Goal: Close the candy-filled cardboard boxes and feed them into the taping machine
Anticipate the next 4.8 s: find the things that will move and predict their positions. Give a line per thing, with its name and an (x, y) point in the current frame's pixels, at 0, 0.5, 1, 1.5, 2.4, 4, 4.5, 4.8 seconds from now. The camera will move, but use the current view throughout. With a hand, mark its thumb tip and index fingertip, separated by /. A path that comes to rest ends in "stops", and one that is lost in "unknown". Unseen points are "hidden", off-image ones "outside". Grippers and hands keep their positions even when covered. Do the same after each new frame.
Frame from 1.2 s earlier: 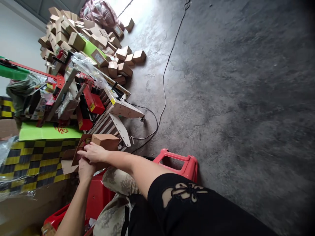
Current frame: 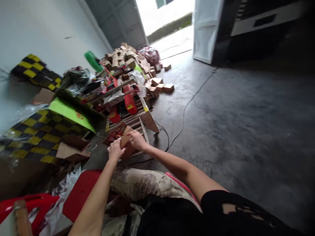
candy-filled cardboard box: hidden hidden hidden hidden hidden outside (88, 182) (118, 143)
left hand: (125, 147)/(120, 139) (127, 145)/(121, 140) (121, 144)/(116, 138) (112, 137)/(118, 135) (121, 139)/(121, 133) outside (100, 175)/(104, 167) (126, 140)/(132, 136)
right hand: (131, 140)/(127, 136) (119, 134)/(112, 132) (124, 139)/(117, 135) (122, 145)/(119, 145) (121, 145)/(117, 137) outside (110, 156)/(109, 167) (124, 132)/(129, 133)

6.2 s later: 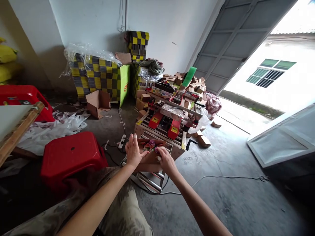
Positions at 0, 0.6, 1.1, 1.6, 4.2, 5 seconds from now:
candy-filled cardboard box: (149, 156) (147, 154) (148, 158) (148, 165) hidden hidden
candy-filled cardboard box: hidden hidden hidden hidden (146, 161) (153, 155)
left hand: (146, 149)/(137, 136) (146, 150)/(139, 140) (144, 153)/(142, 152) (149, 152)/(151, 146) (162, 168)/(166, 168) (149, 167)/(147, 161)
right hand: (159, 157)/(156, 149) (156, 151)/(157, 141) (156, 152)/(154, 153) (155, 156)/(157, 146) (162, 162)/(158, 166) (164, 179)/(160, 164)

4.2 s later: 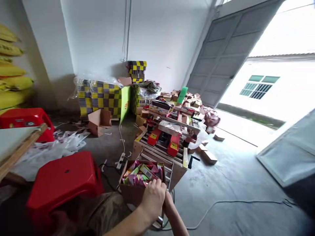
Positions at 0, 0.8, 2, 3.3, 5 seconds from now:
candy-filled cardboard box: (142, 184) (149, 180) (144, 182) (151, 177) hidden
left hand: (159, 192)/(164, 192) (145, 190)/(144, 183) (146, 181)/(146, 179) (152, 187)/(147, 171) outside
right hand: (160, 184)/(157, 189) (162, 205)/(158, 187) (151, 178)/(150, 181) (151, 177)/(149, 169) (87, 214)/(86, 207)

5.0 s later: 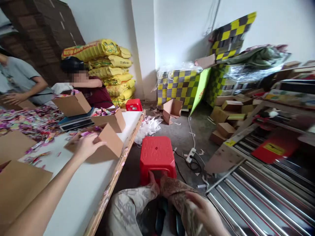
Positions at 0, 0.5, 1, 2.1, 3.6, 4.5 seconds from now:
candy-filled cardboard box: (99, 145) (169, 176) (286, 228) outside outside (282, 233)

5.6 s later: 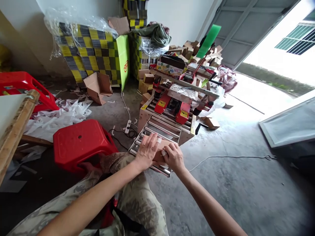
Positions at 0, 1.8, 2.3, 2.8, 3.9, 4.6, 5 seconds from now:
candy-filled cardboard box: hidden hidden hidden hidden (163, 156) (157, 154) (158, 154)
left hand: (158, 162)/(160, 140) (47, 198)/(51, 186) unknown
right hand: (163, 150)/(164, 152) (136, 144)/(132, 132) unknown

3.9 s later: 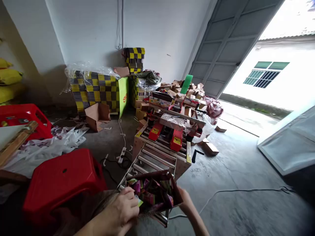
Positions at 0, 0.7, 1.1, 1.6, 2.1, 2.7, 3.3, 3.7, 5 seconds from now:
candy-filled cardboard box: (153, 193) (146, 191) (147, 191) (147, 190) (147, 191) (149, 194) (149, 195) (148, 195) hidden
left hand: (135, 220)/(132, 220) (146, 221)/(146, 203) (141, 200)/(145, 191) (142, 199)/(150, 186) (146, 195)/(150, 190) (145, 187)/(145, 175) (148, 193)/(145, 194) (154, 207)/(146, 176) (134, 196)/(139, 188)
right hand: (171, 188)/(170, 189) (158, 191)/(160, 188) (159, 193)/(159, 189) (160, 185)/(158, 183) (155, 186)/(151, 184) (157, 184)/(158, 171) (153, 188)/(155, 189) (150, 191)/(151, 175) unknown

